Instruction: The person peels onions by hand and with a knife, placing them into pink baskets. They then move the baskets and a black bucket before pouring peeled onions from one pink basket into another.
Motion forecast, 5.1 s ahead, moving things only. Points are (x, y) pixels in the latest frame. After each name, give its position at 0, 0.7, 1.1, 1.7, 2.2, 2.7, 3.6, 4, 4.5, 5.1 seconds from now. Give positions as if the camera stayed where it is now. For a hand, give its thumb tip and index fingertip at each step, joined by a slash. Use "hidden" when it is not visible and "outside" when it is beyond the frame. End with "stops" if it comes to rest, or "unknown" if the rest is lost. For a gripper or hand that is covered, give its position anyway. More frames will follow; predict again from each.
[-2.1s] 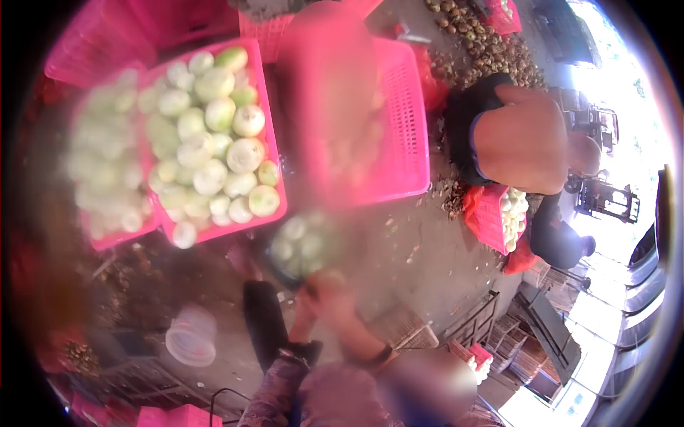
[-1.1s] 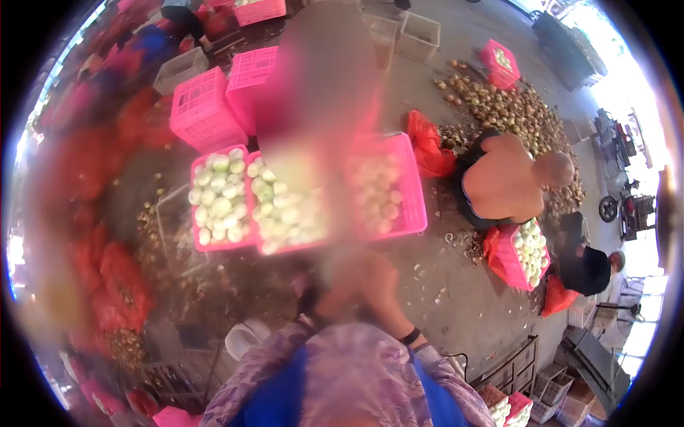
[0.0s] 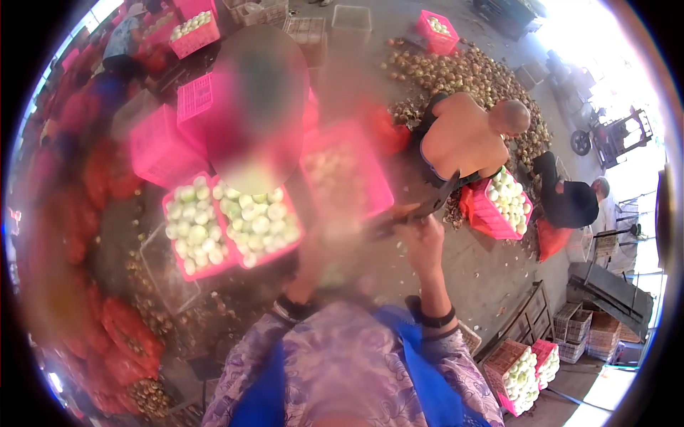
dark curved knife: (433, 203) hidden hidden hidden hidden hidden (429, 292) (419, 287) (417, 311) (411, 293)
peeled white onion: hidden (361, 219) (391, 233) (404, 237) (386, 233) (375, 233) hidden hidden hidden hidden
left hand: (350, 241)/(342, 217) (351, 224)/(345, 211) (385, 236)/(386, 217) (398, 237)/(401, 224) (384, 245)/(387, 212) (372, 247)/(373, 215) (328, 208)/(323, 207) (312, 275)/(309, 272) (337, 267)/(331, 258) (319, 270)/(319, 261)
right hand: (398, 228)/(399, 216) (382, 258)/(387, 239) (427, 265)/(430, 246) (411, 265)/(412, 252) (417, 265)/(423, 245) (399, 260)/(399, 241) (425, 306)/(426, 302) (414, 296)/(414, 295) (412, 317)/(411, 319) (407, 300)/(405, 301)

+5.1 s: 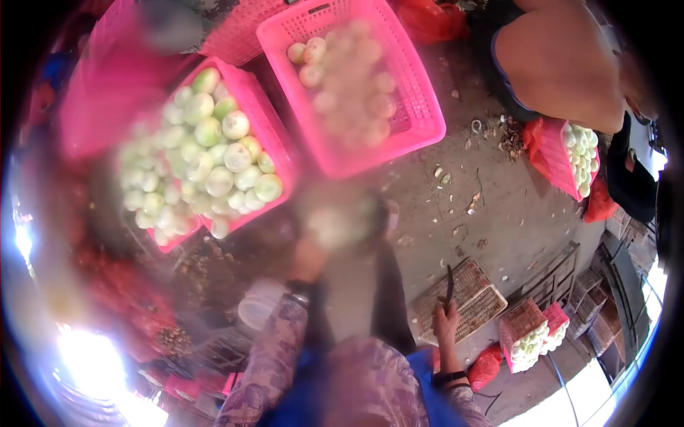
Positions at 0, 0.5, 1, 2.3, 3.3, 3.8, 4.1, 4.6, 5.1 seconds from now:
dark curved knife: (449, 288) (437, 279) (440, 282) (454, 284) (469, 215) (456, 150) (459, 158) hidden hidden
peeled white onion: (329, 226) (350, 227) hidden hidden hidden hidden hidden hidden hidden
peeled white onion: hidden hidden hidden hidden hidden hidden hidden (368, 84) outside
left hand: (317, 238)/(318, 221) (365, 237)/(356, 205) (339, 210)/(335, 201) (368, 231)/(366, 223) (310, 92)/(297, 82) (323, 47)/(326, 26) (332, 52)/(331, 36) (360, 88)/(354, 68) outside/(568, 424)
right hand: (440, 302)/(438, 298) (434, 306)/(426, 292) (436, 302)/(427, 296) (449, 299)/(443, 295) (450, 238)/(440, 231) (441, 166)/(433, 163) (446, 169)/(436, 168) (441, 136)/(440, 131) outside/(512, 420)

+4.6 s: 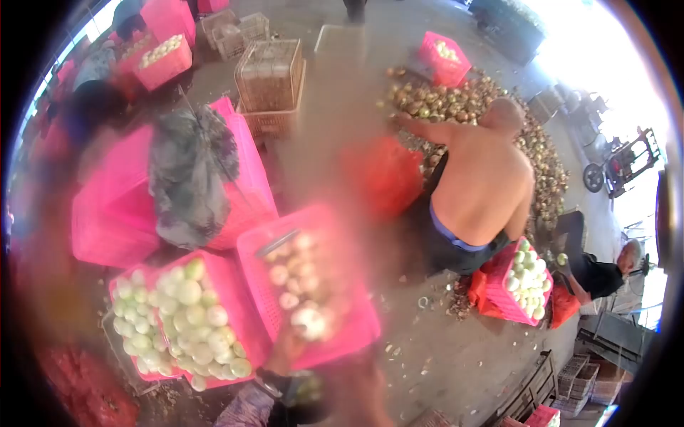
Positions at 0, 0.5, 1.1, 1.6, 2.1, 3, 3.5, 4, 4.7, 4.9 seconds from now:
peeled white onion: (310, 321) outside hidden hidden hidden hidden outside hidden hidden hidden
left hand: (303, 327)/(302, 306) outside unknown
right hand: (353, 363)/(355, 356) outside unknown

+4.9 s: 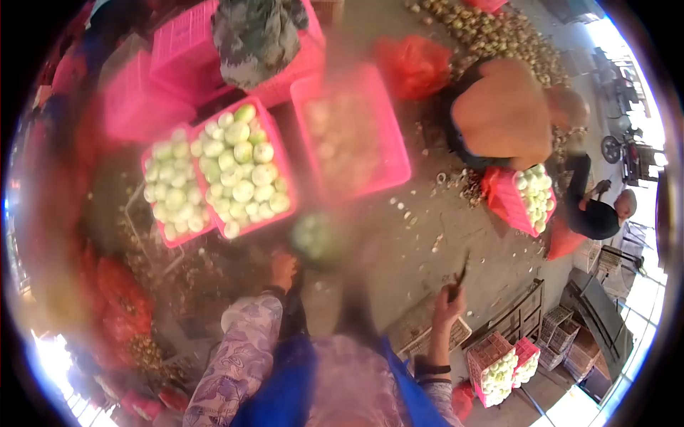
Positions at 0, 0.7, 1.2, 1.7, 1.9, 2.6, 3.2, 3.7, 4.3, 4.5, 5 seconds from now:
dark curved knife: (461, 278) (412, 288) (416, 287) (422, 300) (423, 300) (418, 295) (418, 290) (418, 300) (420, 301) (422, 290) (419, 290)
peeled pale green onion: hidden hidden hidden hidden hidden hidden hidden (335, 248) (339, 233) (335, 208) hidden
left hand: (292, 257)/(294, 259) (340, 235)/(338, 223) (330, 209)/(325, 197) (346, 231)/(344, 223) (347, 227)/(343, 221) (347, 245)/(347, 236) (344, 214)/(343, 199) (340, 233)/(340, 225) (339, 236)/(332, 223) (335, 211)/(329, 197) (332, 220)/(326, 211)
right hand: (443, 287)/(449, 278) (404, 299)/(405, 293) (408, 301)/(410, 295) (413, 310)/(414, 305) (414, 309)/(415, 305) (410, 305)/(411, 299) (410, 302)/(411, 297) (410, 307)/(412, 302) (412, 309)/(416, 305) (412, 302)/(415, 296) (407, 302)/(411, 294)

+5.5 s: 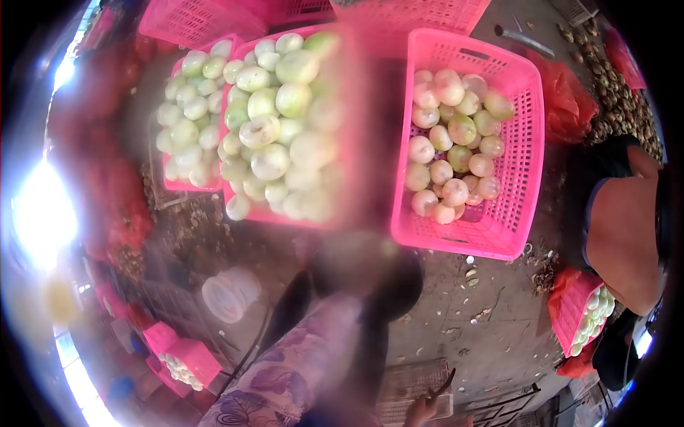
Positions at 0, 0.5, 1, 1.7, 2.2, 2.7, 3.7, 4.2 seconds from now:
dark curved knife: (444, 385) (453, 382) (449, 375) (495, 405) hidden hidden hidden (457, 419)
peeled white onion: hidden (363, 302) (343, 301) (454, 316) (497, 413) outside hidden (576, 333)
left hand: (378, 254)/(378, 240) (368, 271)/(372, 256) (324, 285)/(357, 266) (445, 322)/(466, 283) (495, 424)/(525, 378) outside/(558, 422) unknown
right hand: (423, 394)/(429, 388) (427, 392)/(439, 382) (420, 386)/(430, 375) (457, 419)/(472, 405) outside unknown

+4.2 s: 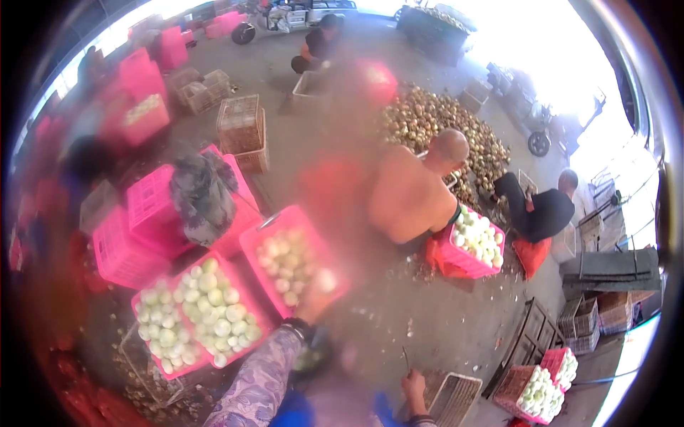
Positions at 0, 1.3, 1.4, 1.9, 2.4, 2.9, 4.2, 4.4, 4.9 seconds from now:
dark curved knife: (406, 361) (368, 376) (372, 376) (323, 341) hidden hidden (384, 384) stops
peeled white onion: hidden hidden hidden hidden (243, 308) (323, 309) hidden hidden hidden
left hand: (320, 274)/(327, 271) (215, 317)/(205, 307) (215, 318)/(205, 308) (210, 313)/(200, 307) (258, 320)/(245, 301) (326, 323)/(319, 302) (210, 317)/(202, 308) (209, 315)/(203, 307) (212, 314)/(208, 307)
right hand: (407, 372)/(411, 369) (365, 386)/(369, 390) (369, 387)/(373, 390) (320, 358)/(320, 351) (273, 332)/(260, 308) (352, 326)/(344, 307) (383, 396)/(390, 391) (381, 398)/(389, 392) (388, 396)/(392, 393)

